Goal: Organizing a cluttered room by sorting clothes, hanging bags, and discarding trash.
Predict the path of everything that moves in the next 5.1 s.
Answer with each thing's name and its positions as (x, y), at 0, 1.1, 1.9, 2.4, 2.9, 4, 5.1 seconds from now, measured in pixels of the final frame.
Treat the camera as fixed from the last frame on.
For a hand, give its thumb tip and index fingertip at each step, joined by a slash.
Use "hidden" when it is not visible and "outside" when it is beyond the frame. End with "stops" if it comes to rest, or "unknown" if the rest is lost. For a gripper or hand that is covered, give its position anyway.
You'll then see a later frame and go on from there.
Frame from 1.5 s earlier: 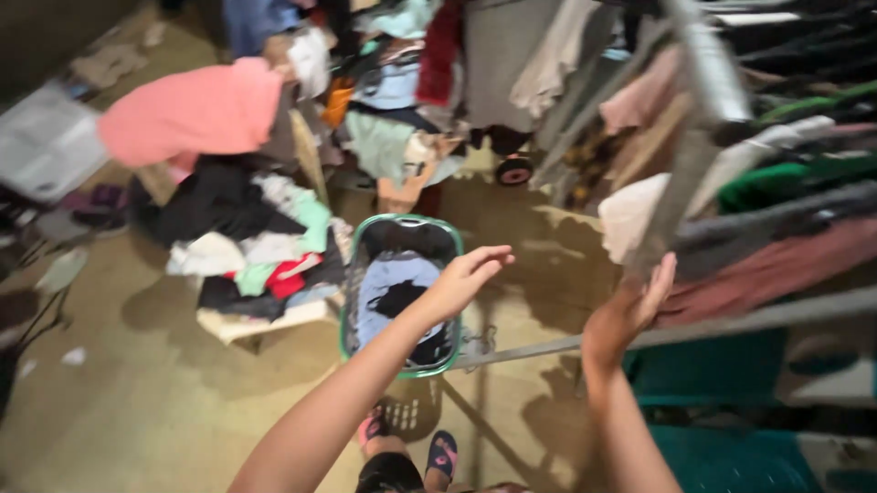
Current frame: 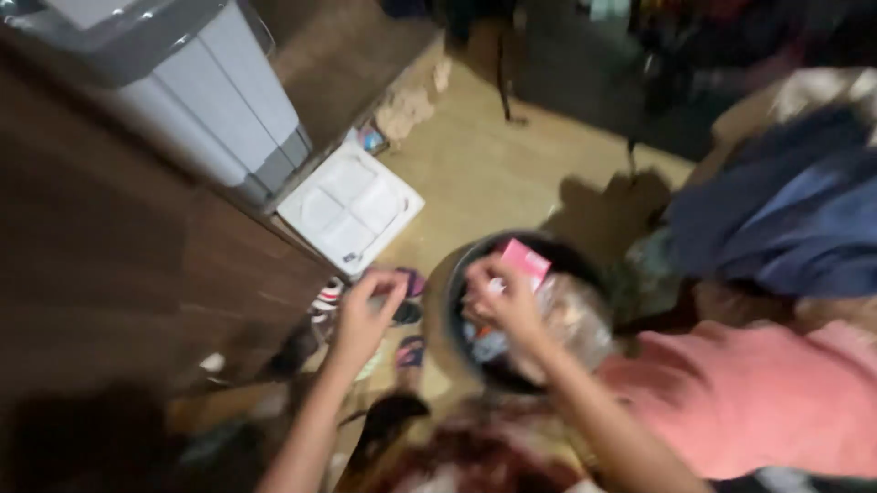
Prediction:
left hand: (402, 288)/(402, 283) outside outside outside outside outside outside
right hand: (474, 295)/(472, 297) outside outside outside outside outside outside

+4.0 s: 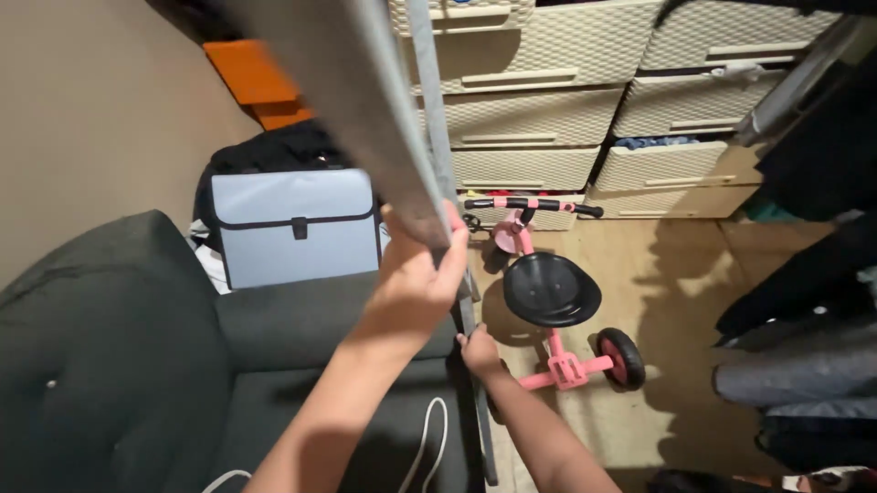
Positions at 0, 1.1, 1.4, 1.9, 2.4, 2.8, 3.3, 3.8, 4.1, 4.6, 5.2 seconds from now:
metal clothes rack: (445, 233) (430, 233) (424, 225) (455, 279) stops
cream tote bag: (230, 482) (230, 482) (230, 482) (230, 482) (230, 482) (230, 482) outside outside outside outside outside
left hand: (462, 242)/(457, 221) (437, 311)/(396, 257) (416, 305)/(385, 244) (345, 479)/(342, 428) outside unknown
right hand: (461, 333)/(480, 329) (528, 336)/(533, 312) (372, 275)/(440, 155) (433, 406)/(429, 385) outside outside outside outside outside unknown

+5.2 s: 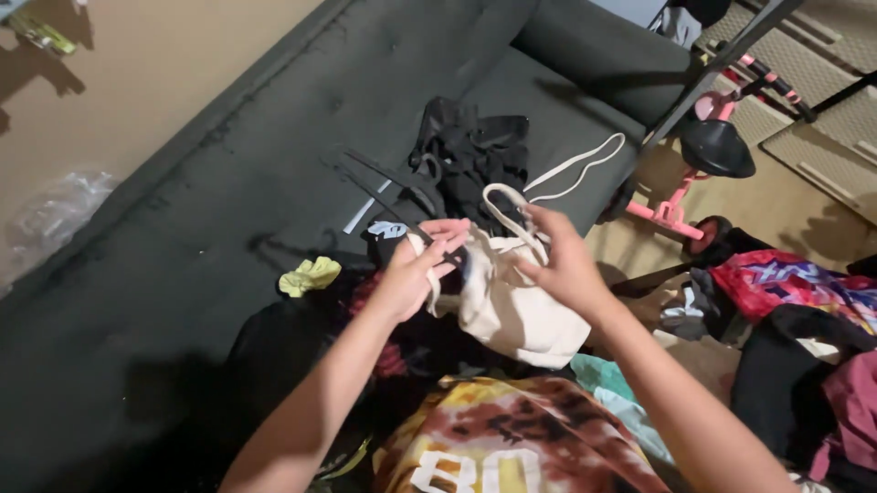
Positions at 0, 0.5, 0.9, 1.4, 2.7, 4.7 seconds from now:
cream tote bag: (518, 304) (496, 295) (551, 275) (696, 170) (528, 210) (402, 210)
black clothes hanger: (404, 212) (494, 204) (751, 149) outside hidden hidden
black garment: (469, 153) (469, 153) (469, 153) (469, 153) (469, 153) (579, 86)
left hand: (445, 243)/(457, 230) (353, 244)/(371, 241) (610, 115)/(617, 94) outside (482, 268)/(476, 237) (187, 115)/(172, 76)
right hand: (508, 262)/(519, 227) (525, 255)/(524, 239) (721, 203)/(722, 193) outside (513, 254)/(487, 220) (566, 120)/(544, 101)

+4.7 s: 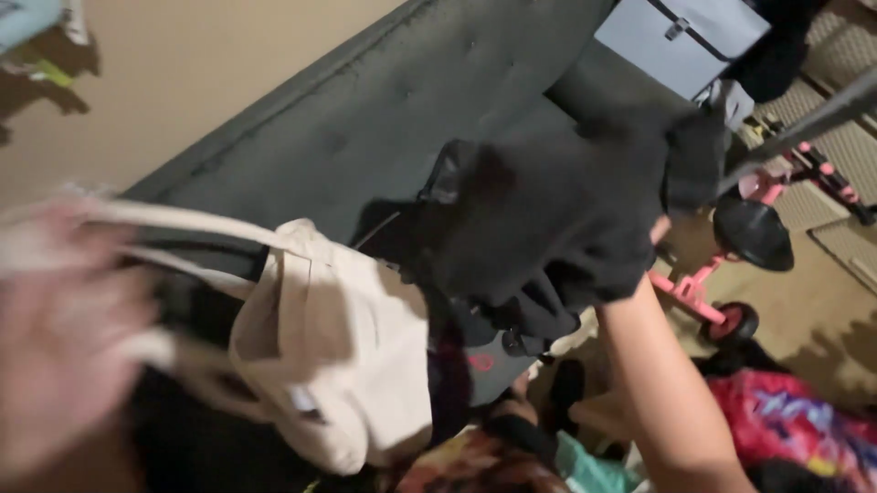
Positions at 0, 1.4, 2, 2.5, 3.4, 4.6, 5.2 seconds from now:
cream tote bag: (340, 349) (339, 378) (360, 391) (348, 413) (362, 429) (404, 400) (407, 392)
black garment: (569, 219) (513, 473) (635, 343) (515, 352) hidden (427, 370) (427, 369)
left hand: (109, 275)/(121, 212) (477, 359)/(488, 325) (272, 334)/(298, 283) (223, 297)/(254, 249) (401, 462)/(444, 414) (161, 252)/(222, 215) (350, 296)/(339, 241)
right hand: (548, 253)/(535, 221) (548, 431)/(531, 381) (635, 393)/(621, 379) (583, 364)/(553, 334) (409, 346)/(403, 324) (491, 395)/(510, 374) (483, 315)/(463, 308)

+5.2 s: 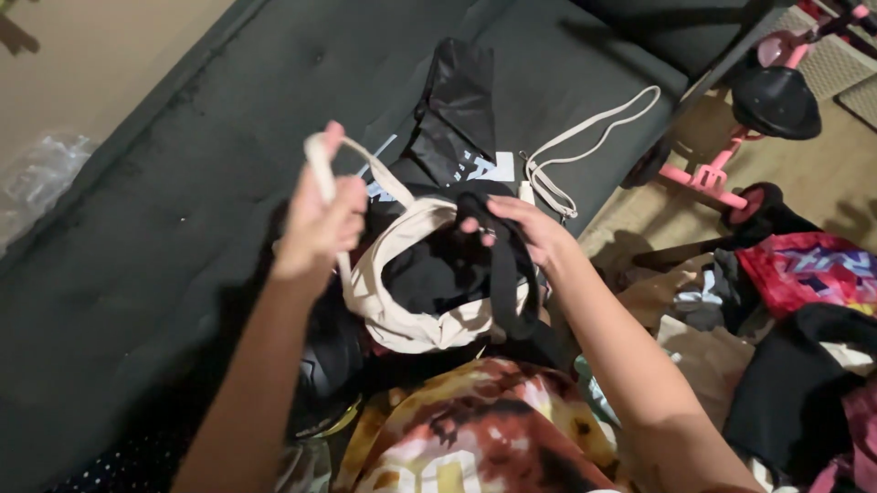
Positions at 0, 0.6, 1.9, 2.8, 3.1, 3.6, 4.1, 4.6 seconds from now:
cream tote bag: (428, 277) (421, 268) (374, 294) (426, 250) (413, 251) (421, 220) (424, 216) (426, 235)
black garment: (445, 271) (430, 284) (362, 303) (434, 241) (414, 256) (424, 230) stops
cream bag strap: (582, 144) (582, 144) (582, 144) (582, 144) (582, 144) (582, 144) (572, 140) (460, 122)
beige plastic piece: (526, 193) (526, 193) (526, 193) (526, 193) (526, 193) (512, 207) (495, 127) (495, 127)
left hand: (353, 185)/(330, 131) (217, 172)/(234, 134) (271, 230)/(278, 232) (331, 229)/(364, 218) (295, 228)/(309, 221) (324, 178)/(334, 172) (330, 182)/(339, 178) (412, 201)/(389, 164)
right hand: (494, 203)/(473, 202) (469, 276)/(466, 276) (380, 242)/(393, 189) (365, 262)/(348, 256) (495, 206)/(491, 206) (505, 221)/(517, 220) (529, 215)/(539, 192) (492, 175)/(480, 160)

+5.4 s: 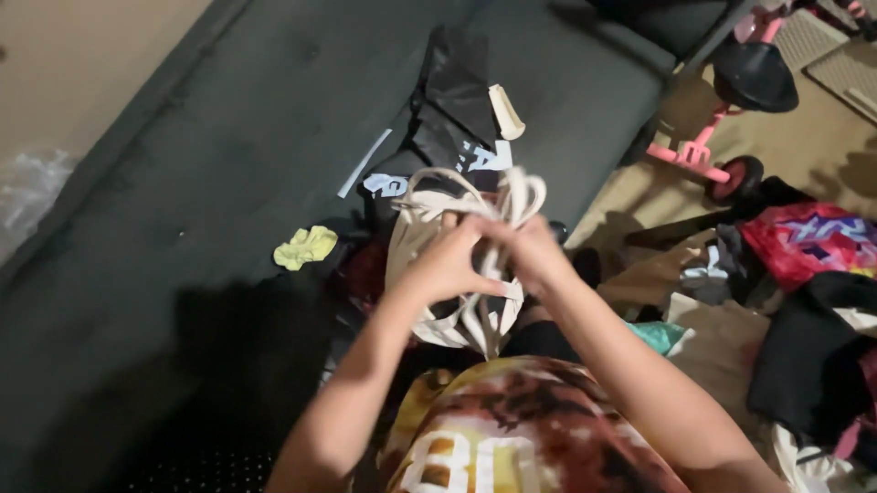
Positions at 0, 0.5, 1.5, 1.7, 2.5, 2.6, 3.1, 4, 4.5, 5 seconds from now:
cream tote bag: (445, 274) (404, 297) (421, 284) (427, 283) (421, 271) (424, 256) (409, 233) (381, 269) (394, 290) (486, 328)
cream bag strap: (514, 212) (493, 194) (393, 285) (397, 295) hidden hidden hidden hidden hidden hidden
black computer mouse: (549, 236) (549, 236) (549, 236) (549, 236) (549, 236) (546, 226) (536, 116) (467, 243) stops
small black backpack: (492, 209) (492, 209) (492, 209) (492, 209) (492, 209) (492, 209) (492, 209) (507, 204) (463, 28) (415, 275)
left hand: (497, 274)/(487, 217) (372, 168)/(392, 151) (304, 229)/(328, 193) (228, 244)/(247, 210) (445, 260)/(425, 253) (429, 240)/(412, 237) (366, 220)/(344, 236) (320, 266)/(304, 277) (368, 261)/(354, 252) (325, 290)/(370, 262)
right hand: (489, 225)/(490, 195) (468, 218)/(457, 212) (411, 295)/(412, 293) (420, 314)/(412, 309) (500, 240)/(499, 231) (527, 247)/(530, 223) (537, 159)/(562, 126) (556, 195)/(539, 179) (673, 22)/(625, 7) (484, 275)/(482, 266)

